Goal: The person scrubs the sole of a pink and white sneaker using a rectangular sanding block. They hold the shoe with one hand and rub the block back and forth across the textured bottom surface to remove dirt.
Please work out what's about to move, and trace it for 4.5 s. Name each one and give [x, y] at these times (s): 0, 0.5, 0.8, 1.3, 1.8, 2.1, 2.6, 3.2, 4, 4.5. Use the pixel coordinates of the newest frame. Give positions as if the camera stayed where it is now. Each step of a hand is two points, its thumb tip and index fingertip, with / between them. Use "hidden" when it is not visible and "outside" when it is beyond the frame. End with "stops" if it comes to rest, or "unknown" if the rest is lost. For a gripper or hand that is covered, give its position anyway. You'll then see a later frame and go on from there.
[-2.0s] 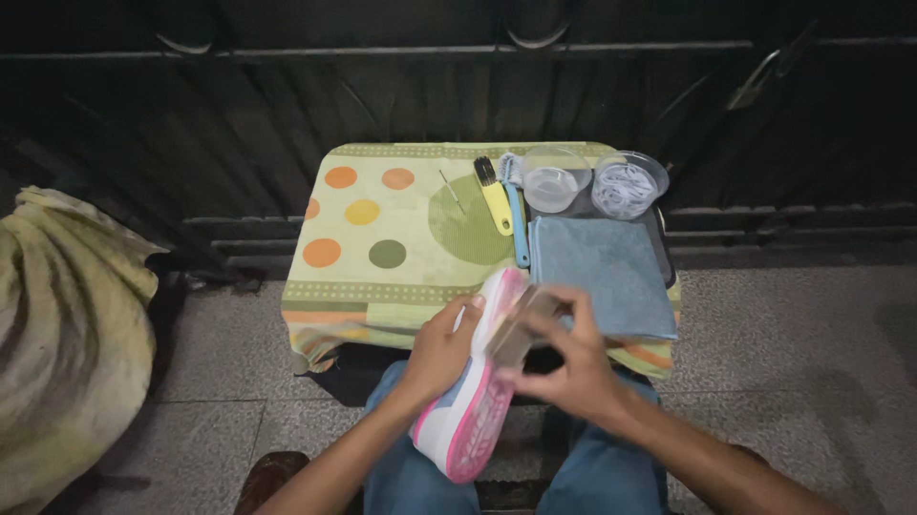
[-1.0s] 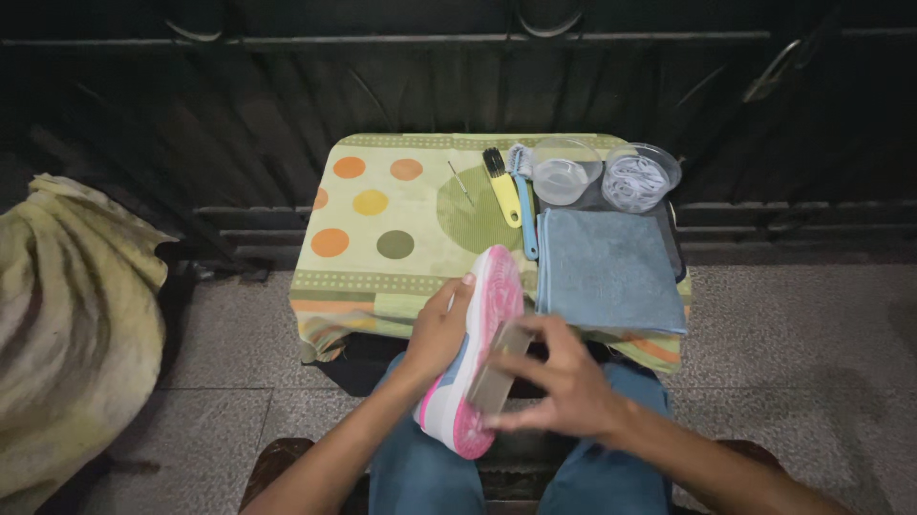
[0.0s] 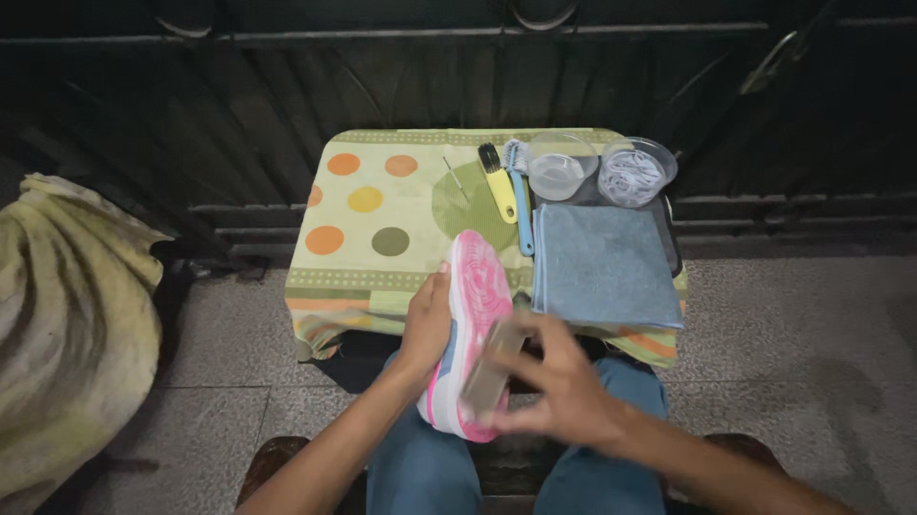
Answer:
pink and white sneaker: [470, 333] [464, 322] [460, 312] [430, 291] [428, 269] [412, 266] [411, 276] [422, 267] [424, 284] [431, 289]
brown rectangular scrubbing block: [494, 366] [484, 393] [487, 390] [514, 328] [512, 338] [509, 335] [522, 316] [532, 301] [503, 343] [520, 312]
left hand: [442, 268]/[460, 294] [428, 264]/[451, 273] [417, 260]/[442, 279] [370, 243]/[392, 244] [358, 229]/[387, 236] [341, 247]/[366, 241] [343, 261]/[354, 248] [353, 242]/[373, 232] [358, 258]/[377, 248] [366, 257]/[395, 247]
right hand: [484, 418]/[489, 356] [474, 457]/[470, 389] [478, 450]/[479, 384] [491, 369]/[505, 308] [487, 383]/[501, 318] [489, 379]/[503, 315] [496, 347]/[517, 292] [505, 341]/[525, 286] [486, 393]/[494, 331] [500, 345]/[510, 293]

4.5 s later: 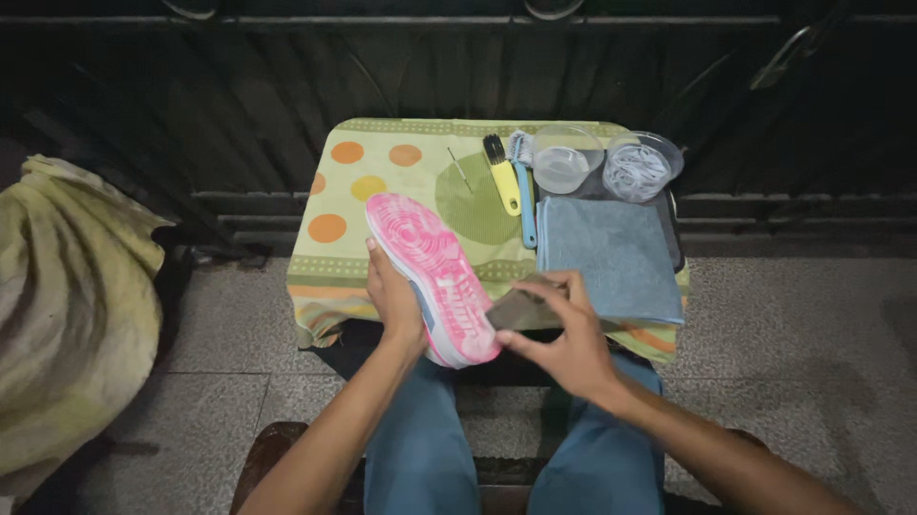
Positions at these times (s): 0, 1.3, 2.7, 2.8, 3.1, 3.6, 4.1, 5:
pink and white sneaker: [433, 279] [465, 281] [449, 288] [450, 290] [467, 297] [448, 290] [456, 290] [433, 279]
brown rectangular scrubbing block: [521, 303] [525, 307] [500, 339] [511, 322] [513, 311] [511, 316] [523, 299] [525, 299]
left hand: [369, 245]/[398, 237] [447, 245]/[437, 253] [412, 254]/[447, 257] [419, 237]/[452, 251] [464, 258]/[457, 254] [431, 243]/[449, 253] [427, 255]/[428, 242] [409, 260]/[402, 250]
right hand: [501, 336]/[512, 284] [503, 346]/[520, 288] [490, 397]/[485, 333] [497, 369]/[500, 308] [497, 356]/[503, 299] [496, 362]/[503, 300] [505, 345]/[513, 286] [503, 336]/[521, 284]

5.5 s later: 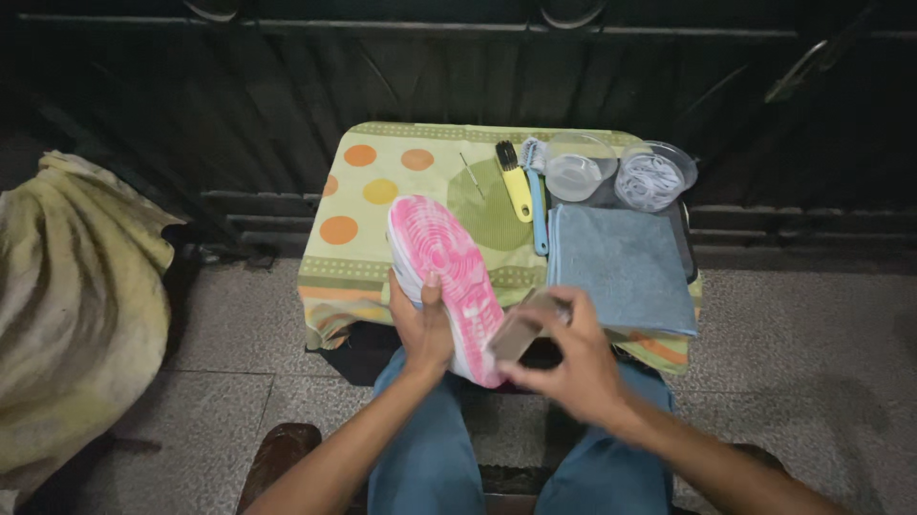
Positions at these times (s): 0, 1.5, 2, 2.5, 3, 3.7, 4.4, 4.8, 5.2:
pink and white sneaker: [451, 289] [458, 291] [458, 292] [466, 295] [465, 298] [477, 302] stops
brown rectangular scrubbing block: [523, 326] [524, 325] [519, 335] [537, 303] [518, 333] [537, 305] [535, 313] [529, 326] [542, 304]
left hand: [437, 274]/[414, 259] [446, 282]/[435, 281] [452, 283]/[424, 267] [459, 285]/[425, 267] [456, 283]/[442, 269] [477, 291]/[441, 269] [493, 301]/[447, 281] stops
right hand: [504, 371]/[518, 314] [506, 369]/[515, 314] [496, 384]/[508, 324] [518, 337]/[531, 284] [501, 383]/[508, 322] [517, 346]/[532, 288] [509, 353]/[526, 300] [507, 366]/[522, 309] [521, 329]/[539, 286]

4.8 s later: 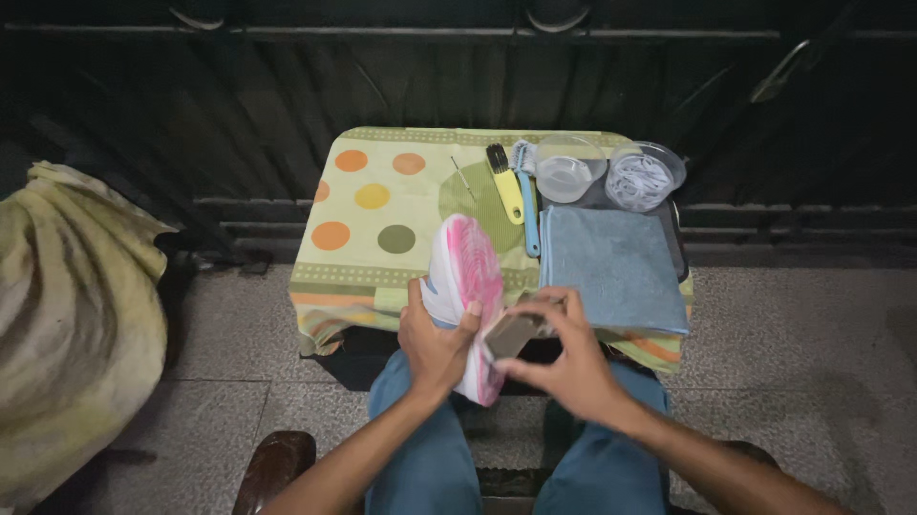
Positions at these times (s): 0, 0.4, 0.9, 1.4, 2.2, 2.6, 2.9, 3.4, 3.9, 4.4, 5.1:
brown rectangular scrubbing block: [519, 328] [531, 306] [513, 331] [512, 328] [517, 332] [532, 301] [532, 303] [517, 325] [533, 306] [521, 324] [531, 305]
left hand: [485, 305]/[437, 283] [488, 308]/[439, 280] [481, 304]/[432, 281] [485, 309]/[445, 292] [472, 296]/[437, 294] [476, 299]/[435, 278] [482, 302]/[438, 280] [472, 297]/[434, 278] [469, 296]/[437, 293] [464, 293]/[435, 295] [456, 290]/[428, 277]
right hand: [498, 368]/[511, 311] [511, 331]/[528, 288] [491, 373]/[507, 315] [498, 359]/[511, 302] [499, 365]/[509, 309] [510, 333]/[527, 283] [512, 335]/[528, 286] [500, 368]/[507, 309] [508, 341]/[522, 291] [503, 364]/[509, 308] [509, 344]/[521, 290]

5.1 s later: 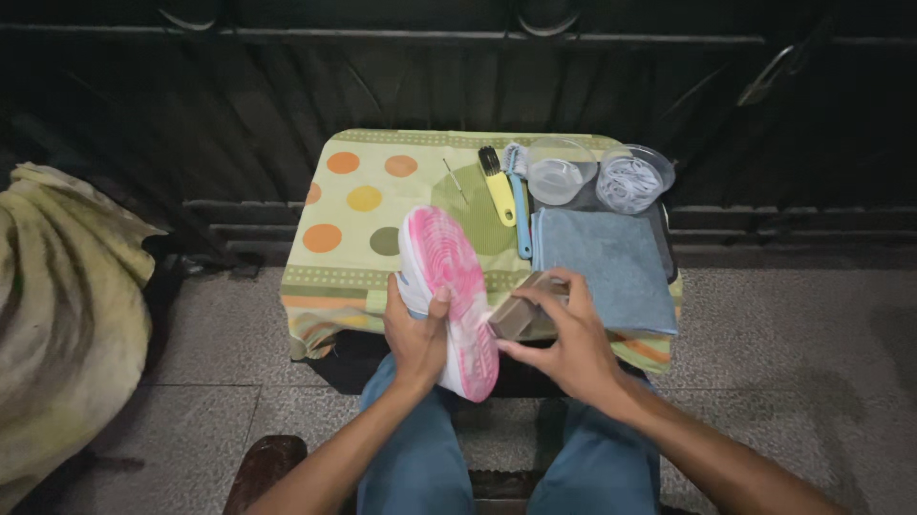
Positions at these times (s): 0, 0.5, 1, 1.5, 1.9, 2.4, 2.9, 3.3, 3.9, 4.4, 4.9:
pink and white sneaker: [453, 300] [451, 303] [451, 304] [456, 306] [466, 313] stops
brown rectangular scrubbing block: [523, 308] [506, 340] [512, 327] [519, 316] [521, 309] [519, 312] [521, 312] [532, 298] [533, 297] [512, 320] [527, 298]
left hand: [448, 294]/[420, 280] [459, 303]/[424, 281] [460, 302]/[424, 284] [455, 297]/[429, 283] [465, 299]/[441, 282] [470, 307]/[440, 287] [470, 298]/[444, 285] [469, 290]/[451, 287] [467, 287]/[452, 289] [469, 297]/[440, 292] [475, 301]/[442, 290]
right hand: [501, 347]/[513, 292] [481, 385]/[493, 325] [490, 372]/[504, 315] [499, 360]/[512, 303] [498, 350]/[516, 292] [499, 352]/[515, 296] [498, 355]/[509, 293] [505, 337]/[523, 281] [509, 336]/[523, 283] [494, 357]/[505, 296] [508, 330]/[523, 278]

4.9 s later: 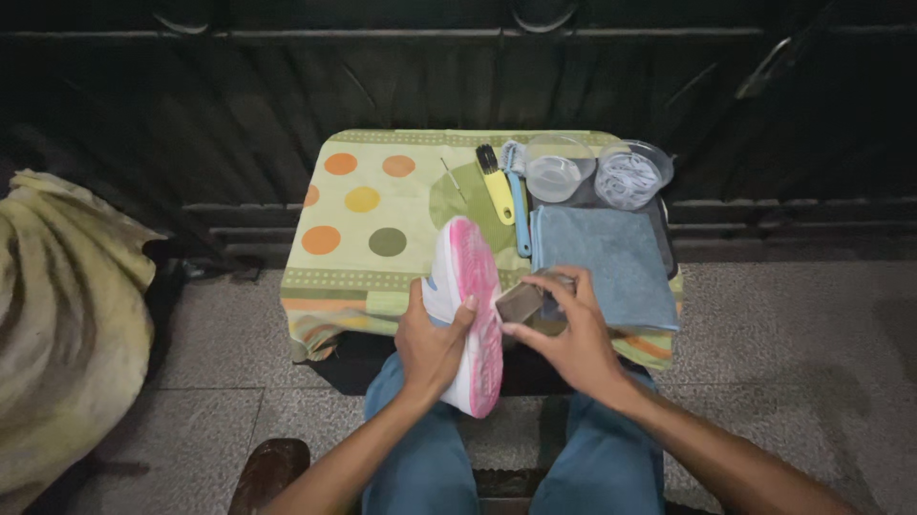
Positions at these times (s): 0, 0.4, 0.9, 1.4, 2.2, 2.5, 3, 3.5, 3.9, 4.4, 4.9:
pink and white sneaker: [467, 316] [468, 315] [473, 313] [483, 303] [480, 313] [476, 309] [477, 312] stops
left hand: [475, 301]/[442, 290] [481, 301]/[443, 289] [480, 295]/[446, 294] [484, 283]/[454, 287] [485, 294]/[453, 295] [481, 287]/[450, 290] [476, 284]/[452, 293] [474, 285]/[450, 292] [480, 288]/[454, 294] [485, 293]/[453, 289] [492, 302]/[452, 293]
right hand: [509, 330]/[523, 277] [501, 342]/[516, 282] [512, 320]/[535, 277] [513, 316]/[525, 273] [514, 323]/[523, 275] [511, 328]/[521, 277] [506, 332]/[509, 285] [508, 329]/[523, 281] [518, 310]/[538, 268] [508, 342]/[517, 284] [515, 324]/[526, 276]

